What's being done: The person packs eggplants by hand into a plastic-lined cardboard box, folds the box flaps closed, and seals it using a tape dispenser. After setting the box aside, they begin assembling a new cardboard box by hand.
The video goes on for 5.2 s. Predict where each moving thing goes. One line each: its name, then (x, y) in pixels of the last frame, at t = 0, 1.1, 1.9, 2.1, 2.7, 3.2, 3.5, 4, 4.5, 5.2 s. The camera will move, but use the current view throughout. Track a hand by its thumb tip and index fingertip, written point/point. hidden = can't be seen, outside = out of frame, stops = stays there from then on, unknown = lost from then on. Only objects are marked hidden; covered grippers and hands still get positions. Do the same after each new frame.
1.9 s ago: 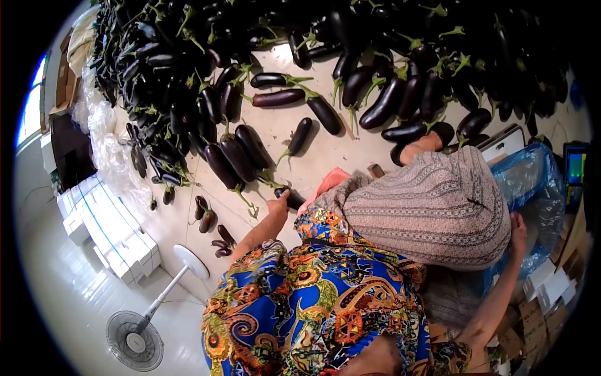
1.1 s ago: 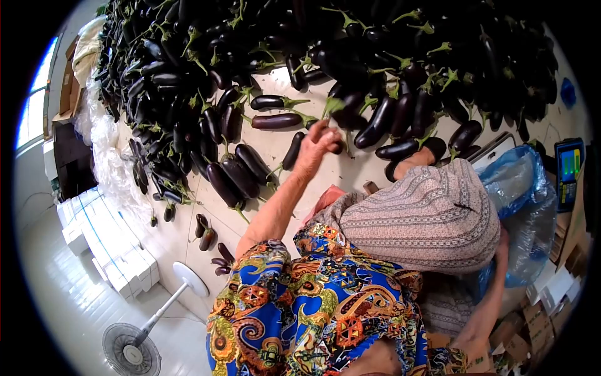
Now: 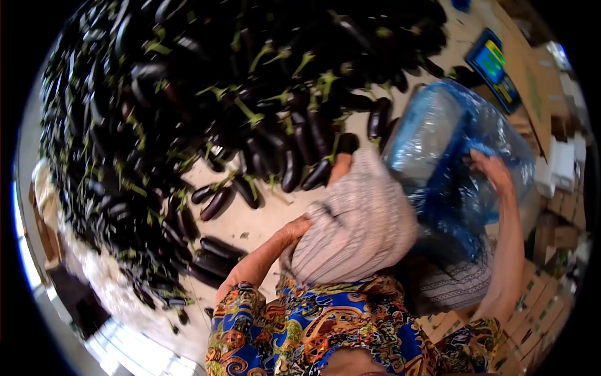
blue plastic liner bag: (455, 164) (473, 172) (454, 158) (456, 160) (468, 161) (460, 160) (467, 162) (457, 160) (513, 135) (454, 165)
dark purple eggplant: hidden (418, 50) (366, 43) (383, 46) (470, 171) (465, 163) (474, 164) hidden hidden hidden
dark purple eggplant: hidden (387, 62) (387, 62) (387, 62) (387, 62) (387, 62) (387, 62) (375, 64) (459, 45) (451, 176)
left hand: (325, 219)/(320, 214) (404, 118)/(398, 107) (356, 35)/(372, 27) (369, 43)/(383, 29) (490, 167)/(462, 153) (461, 182)/(460, 177) (446, 59)/(446, 55) (359, 73)/(359, 50) (483, 85)/(457, 38) (432, 106)/(427, 111)
right hand: (473, 151)/(468, 153) (535, 159)/(533, 163) (511, 135)/(497, 137) (511, 137)/(498, 142) (512, 134)/(497, 140) (509, 134)/(499, 148) (521, 134)/(526, 130) (485, 100)/(480, 116) (534, 109)/(528, 89) (460, 142)/(451, 144)

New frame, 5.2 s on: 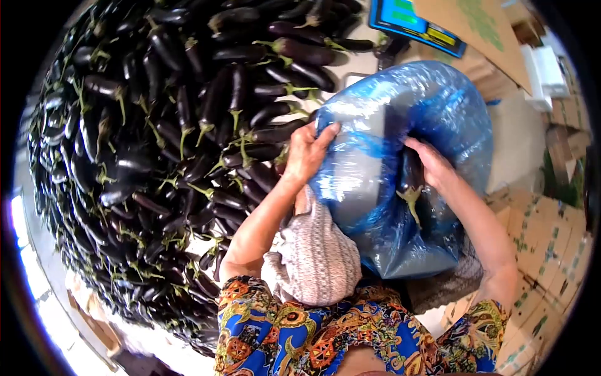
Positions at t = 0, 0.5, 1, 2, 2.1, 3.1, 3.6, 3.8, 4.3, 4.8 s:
blue plastic liner bag: (402, 169) (397, 166) (397, 166) (401, 170) (401, 171) (412, 165) (417, 165) (415, 146) (387, 181) (402, 175)
dark purple eggplant: (216, 95) (214, 92) (252, 104) (393, 148) hidden hidden hidden hidden hidden hidden
left hand: (338, 127)/(340, 130) (224, 107)/(204, 96) (233, 126)/(248, 124) (366, 151)/(374, 134) (364, 150)/(372, 133) (327, 103)/(322, 88) (389, 71)/(386, 79) (374, 30)/(376, 35) (341, 99)/(349, 99) (295, 154)/(297, 150)
right hand: (403, 136)/(394, 141) (395, 181)/(396, 170) (464, 97)/(435, 78) (378, 142)/(392, 131) (380, 144)/(394, 135) (475, 236)/(460, 208) (500, 103)/(495, 103) (501, 66)/(497, 73) (463, 108)/(468, 111) (395, 174)/(394, 162)

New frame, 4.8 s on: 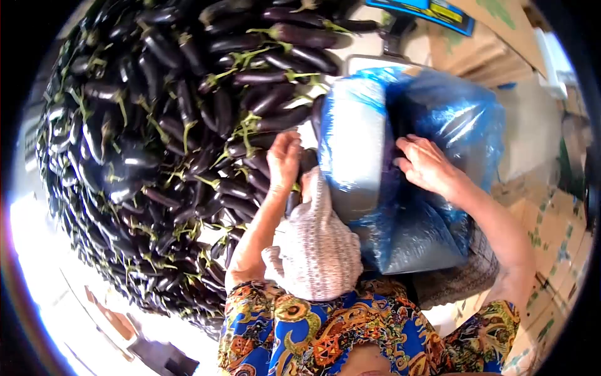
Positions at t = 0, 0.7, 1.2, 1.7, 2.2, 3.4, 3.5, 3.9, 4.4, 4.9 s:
blue plastic liner bag: (404, 169) (404, 169) (404, 169) (404, 169) (404, 169) (404, 169) (404, 169) (413, 155) (423, 162) (421, 160)
dark purple eggplant: hidden hidden (417, 145) (441, 148) (473, 136) (380, 165) (295, 141) (211, 141) (208, 111) hidden
dark purple eggplant: (272, 99) (272, 99) (258, 79) (260, 70) (426, 146) hidden hidden hidden hidden hidden
left hand: (298, 141)/(299, 138) (287, 117)/(286, 109) (292, 78)/(293, 65) (220, 55)/(219, 42) (428, 170)/(452, 157) (358, 203)/(373, 136) (294, 176)/(292, 122) (220, 156)/(198, 139) (216, 122)/(198, 105) (276, 114)/(265, 91)
right hand: (402, 162)/(402, 148) (401, 168)/(411, 163) (420, 141)/(419, 148) (450, 167)/(449, 159) (496, 156)/(482, 153) (474, 177)/(449, 151) (453, 153)/(448, 130) (482, 87)/(487, 83) (498, 81)/(489, 81) (488, 72)/(475, 67)

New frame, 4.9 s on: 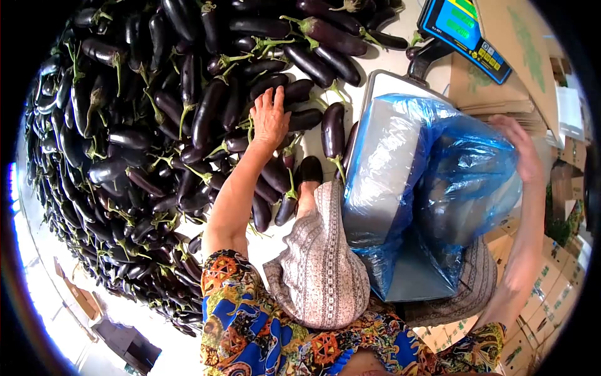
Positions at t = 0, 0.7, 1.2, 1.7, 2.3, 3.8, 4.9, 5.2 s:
blue plastic liner bag: (427, 190) (425, 173) (435, 183) (429, 188) (427, 186) (442, 198) stops
dark purple eggplant: (310, 65) (305, 59) (281, 67) (422, 209) (449, 204) (449, 226) (477, 224) (472, 223)
dark purple eggplant: hidden hidden hidden hidden hidden (430, 167) (409, 193) (408, 186)
left hand: (287, 114)/(281, 87) (324, 79)/(334, 72) (241, 12)/(253, 4) (438, 192)/(421, 170) (414, 141)/(415, 126) (415, 179)/(403, 146) (400, 231)/(401, 219) (396, 215)/(403, 209)
right hand: (508, 127)/(496, 117) (514, 123)/(508, 107) (488, 126)/(497, 132) (479, 123)/(485, 120) (482, 133)/(491, 125) (449, 179)/(440, 174) (478, 171)/(475, 158) (475, 164)/(469, 153)

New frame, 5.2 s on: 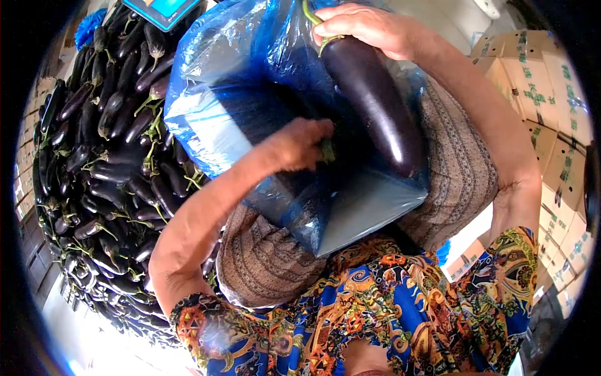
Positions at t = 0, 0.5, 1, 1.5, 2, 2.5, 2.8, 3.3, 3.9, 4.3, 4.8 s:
blue plastic liner bag: (299, 122) (299, 122) (288, 121) (302, 118) (293, 125) (290, 124) (293, 119) (302, 117) (292, 126) (275, 138) (295, 123)
dark purple eggplant: (374, 103) (353, 111) (352, 118) (345, 132) (344, 116) stops
dark purple eggplant: (165, 196) (165, 196) (165, 196) (165, 196) (165, 196) (165, 196) (165, 196) (165, 196) (165, 184) (177, 205) (211, 256)
left hand: (320, 156)/(327, 142) (319, 143)/(322, 142) (286, 128)/(290, 114) (307, 135)/(308, 139) (267, 101)/(270, 92) (268, 89)/(265, 64) (273, 85)/(271, 62) (277, 118)/(283, 94) (177, 181)/(155, 182) (167, 199)/(168, 192) (201, 262)/(193, 157)
right hand: (328, 38)/(310, 37) (300, 50)/(306, 49) (311, 80)/(315, 74) (327, 110)/(327, 108) (328, 138)/(325, 134) (317, 144)/(322, 140) (317, 140)/(323, 136) (321, 97)/(330, 82) (298, 99)/(295, 111) (235, 56)/(259, 62) (316, 117)/(308, 111)

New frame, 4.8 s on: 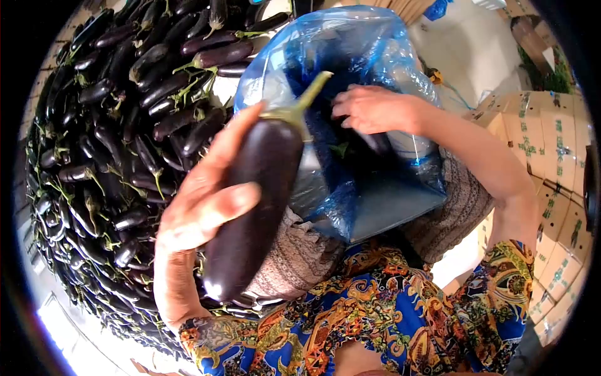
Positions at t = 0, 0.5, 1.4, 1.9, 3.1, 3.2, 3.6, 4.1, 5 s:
dark purple eggplant: (254, 205) (349, 149) (346, 147) (346, 147) hidden hidden hidden hidden hidden
dark purple eggplant: hidden hidden hidden hidden (194, 127) (182, 129) (308, 144) (186, 189) hidden
left hand: (261, 194)/(258, 108) (343, 133)/(332, 97) (326, 135)/(330, 126) (229, 102)/(235, 116) (193, 116)/(175, 113) (168, 120)/(142, 103) (318, 158)/(302, 100) (193, 189)/(176, 181) (229, 146)/(215, 131)
right hand: (349, 126)/(341, 120) (381, 114)/(368, 103) (379, 136)/(334, 129) (348, 155)/(355, 144) (367, 149)/(353, 137) (368, 150)/(350, 136) (361, 146)/(340, 134) (360, 148)/(346, 140) (357, 148)/(340, 136)

